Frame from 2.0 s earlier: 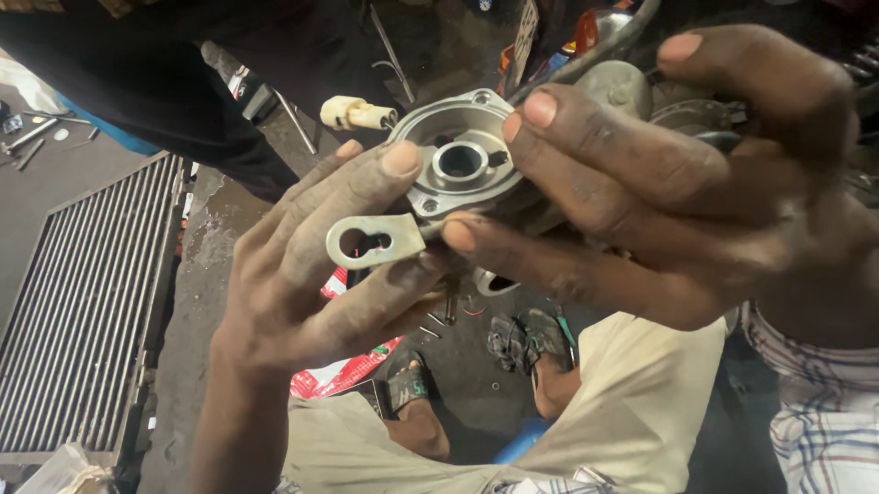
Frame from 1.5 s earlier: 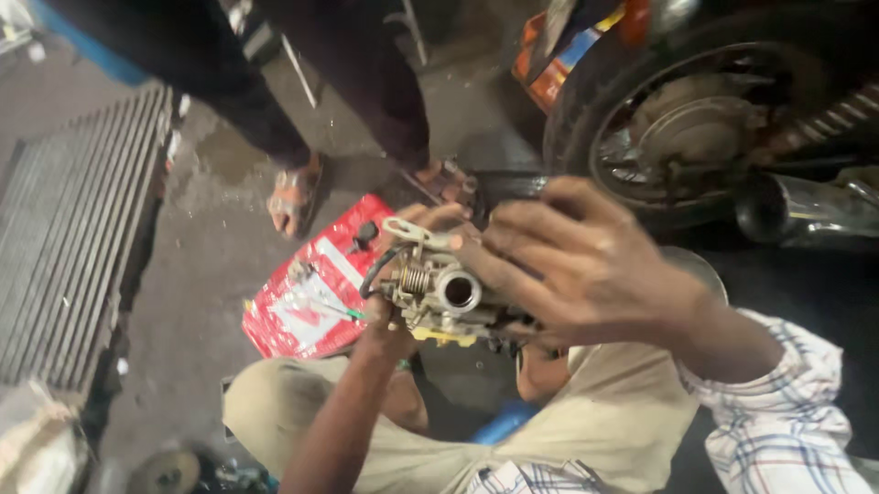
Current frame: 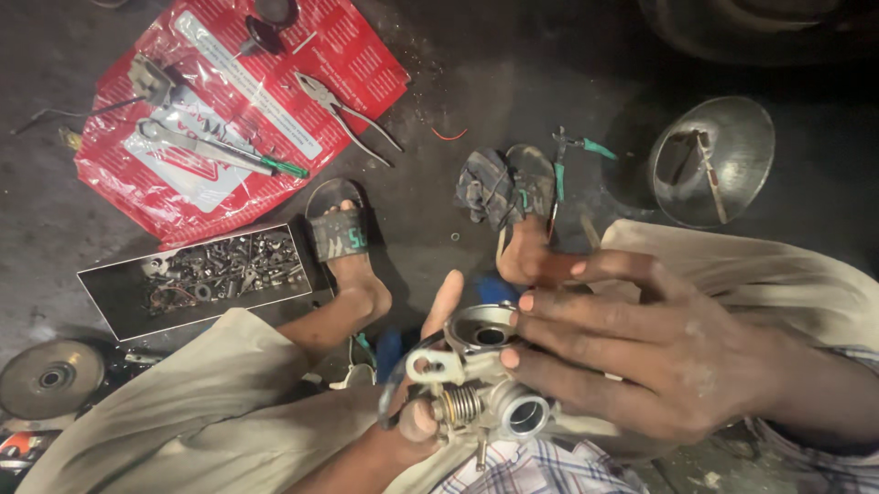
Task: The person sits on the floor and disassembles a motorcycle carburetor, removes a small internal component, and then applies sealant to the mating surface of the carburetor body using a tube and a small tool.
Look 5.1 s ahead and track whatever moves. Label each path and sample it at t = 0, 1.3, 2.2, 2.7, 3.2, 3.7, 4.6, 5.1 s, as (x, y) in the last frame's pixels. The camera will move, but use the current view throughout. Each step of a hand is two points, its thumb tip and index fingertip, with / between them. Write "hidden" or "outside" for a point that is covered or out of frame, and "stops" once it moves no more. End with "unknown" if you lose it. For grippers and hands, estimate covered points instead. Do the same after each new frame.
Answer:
metal carburetor body with yellow floats: (483, 377) (524, 376) (501, 296) (554, 313) (657, 458) (587, 359) (553, 317) (563, 338)
left hand: (424, 417)/(462, 284) (422, 434)/(474, 320) (509, 452)/(448, 292) (528, 399)/(470, 284) outside/(600, 431) (584, 393)/(517, 324) (547, 398)/(499, 336) (212, 145)/(203, 130)
right hand: (547, 384)/(517, 352) (566, 404)/(545, 310) (544, 284)/(490, 195) (630, 274)/(530, 244) (672, 406)/(594, 362) (676, 452)/(688, 302) (553, 368)/(625, 276) (629, 404)/(643, 292)

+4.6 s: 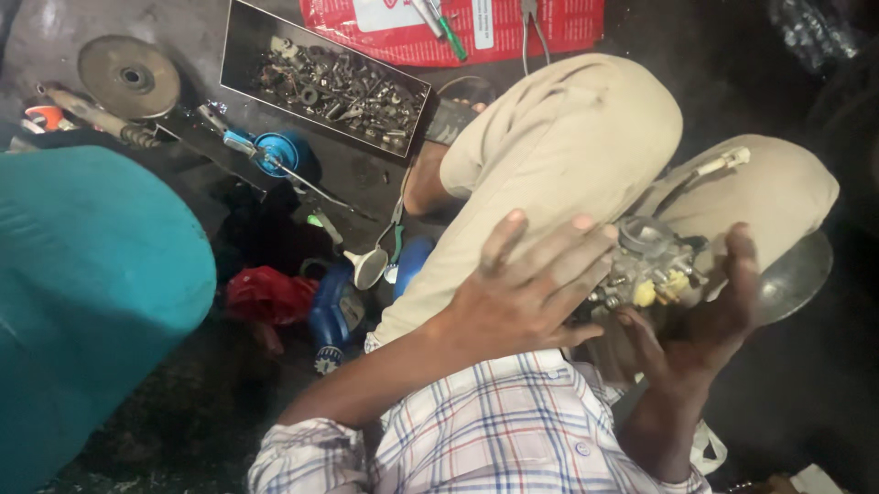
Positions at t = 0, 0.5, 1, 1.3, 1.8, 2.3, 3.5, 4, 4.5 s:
metal carburetor body with yellow floats: (646, 268) (650, 273) (639, 263) (636, 281) (640, 267) (635, 294) (619, 294) stops
square metal carburetor float bowl: outside outside outside outside outside outside outside outside (771, 127)
left hand: (600, 324)/(597, 255) outside outside outside outside unknown
right hand: (612, 309)/(741, 258) (680, 352)/(738, 282) (658, 337)/(705, 274) (637, 343)/(683, 285) (634, 323)/(675, 280) (635, 337)/(665, 298) (581, 238)/(612, 132) (590, 241)/(620, 132) (821, 117)/(871, 34)

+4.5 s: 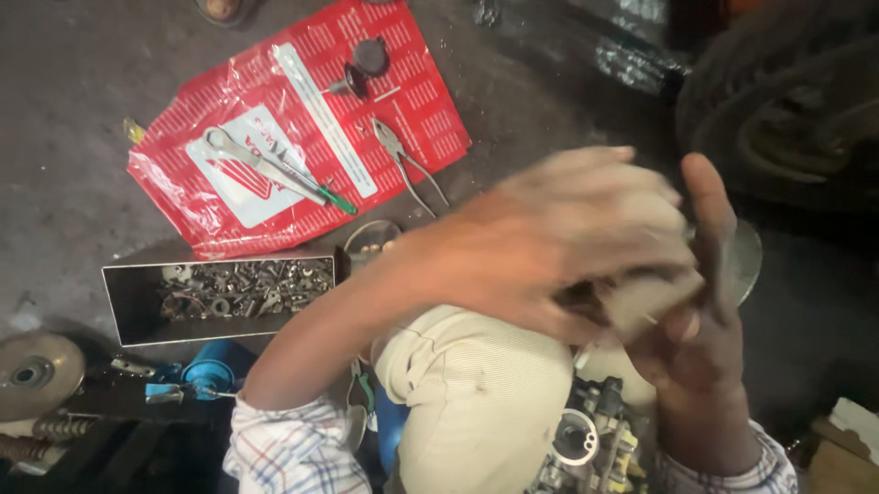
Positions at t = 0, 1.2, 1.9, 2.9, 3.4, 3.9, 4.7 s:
metal carburetor body with yellow floats: (593, 442) (593, 442) (593, 442) (593, 442) (601, 465) (571, 473) outside
square metal carburetor float bowl: (646, 302) (604, 348) (608, 349) (620, 337) (662, 337) (750, 376) outside
thin black rubber gasket: hidden (553, 312) (558, 306) hidden hidden (740, 313) (646, 456)
left hand: (591, 341)/(659, 246) outside outside (320, 170)/(294, 134) outside/(630, 482) outside/(607, 479) outside/(586, 482)
right hand: (681, 324)/(685, 190) (588, 393)/(583, 313) (589, 394)/(590, 318) (588, 369)/(594, 302) (684, 358)/(646, 272) (789, 401)/(738, 312) outside/(678, 448)

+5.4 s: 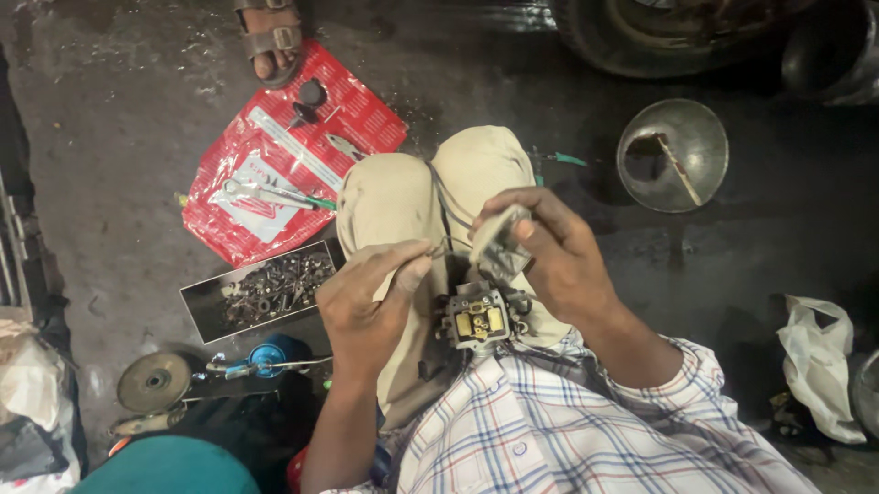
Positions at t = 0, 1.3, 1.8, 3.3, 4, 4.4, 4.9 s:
square metal carburetor float bowl: (500, 244) (519, 209) (507, 218) (506, 227) (489, 224) (488, 217) (494, 216)
thin black rubber gasket: (450, 247) (448, 253) (450, 247) (503, 225) (496, 227) (490, 219) (498, 219)
left hand: (420, 263)/(420, 244) (419, 233)/(428, 230) (427, 253)/(426, 243) (474, 255)/(501, 192) (457, 248)/(486, 189) (478, 258)/(479, 185) (481, 260)/(482, 189)
right hand: (514, 228)/(493, 207) (513, 208)/(507, 180) (529, 215)/(523, 188) (527, 216)/(525, 200) (521, 220)/(517, 187) (521, 217)/(516, 190) (534, 237)/(542, 203)

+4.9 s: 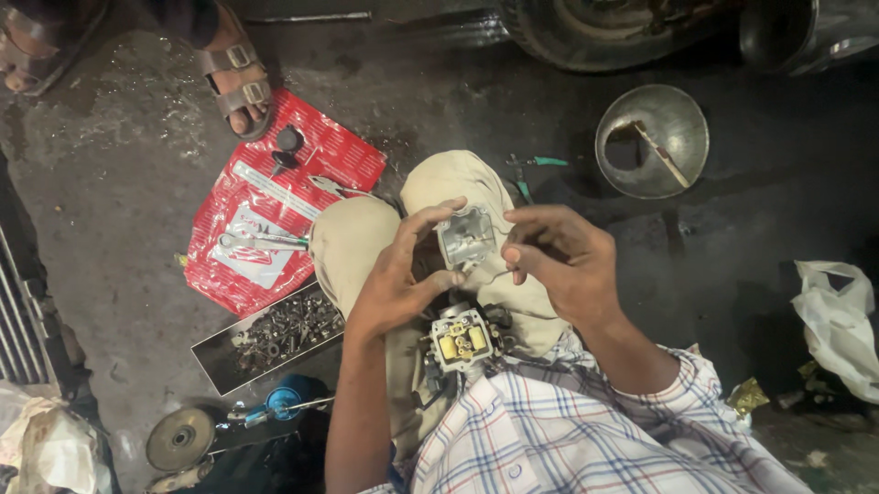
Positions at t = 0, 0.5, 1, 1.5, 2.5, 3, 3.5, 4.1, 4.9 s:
left hand: (462, 282)/(451, 213) (462, 282)/(455, 215) (458, 282)/(446, 216) (457, 282)/(448, 216) (458, 282)/(451, 212) (447, 285)/(438, 214) (454, 277)/(444, 207) (454, 271)/(440, 211) (441, 265)/(439, 214)
right hand: (509, 253)/(512, 218) (496, 230)/(501, 205) (497, 243)/(495, 206) (504, 240)/(504, 221) (470, 223)/(473, 215) (534, 214)/(538, 193) (533, 237)/(512, 202) (488, 256)/(487, 214) (499, 237)/(487, 221)

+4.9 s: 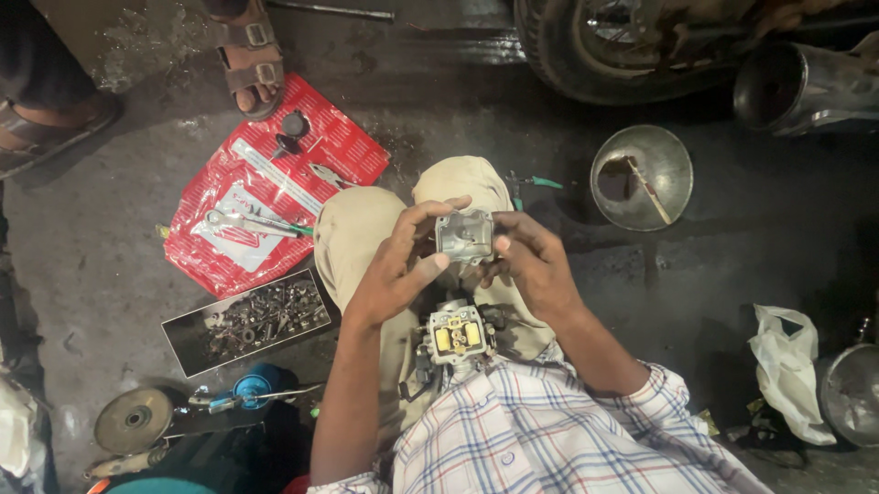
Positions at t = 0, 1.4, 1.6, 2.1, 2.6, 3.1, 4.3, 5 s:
left hand: (444, 261)/(448, 211) (460, 270)/(445, 202) (457, 263)/(443, 202) (459, 267)/(443, 203) (456, 261)/(443, 200) (445, 264)/(444, 199) (437, 254)/(441, 202) (451, 260)/(440, 200)
right hand: (500, 242)/(489, 226) (475, 260)/(481, 217) (473, 261)/(479, 219) (476, 261)/(479, 221) (479, 252)/(476, 221) (484, 250)/(482, 217) (483, 254)/(478, 221) (471, 258)/(470, 222)

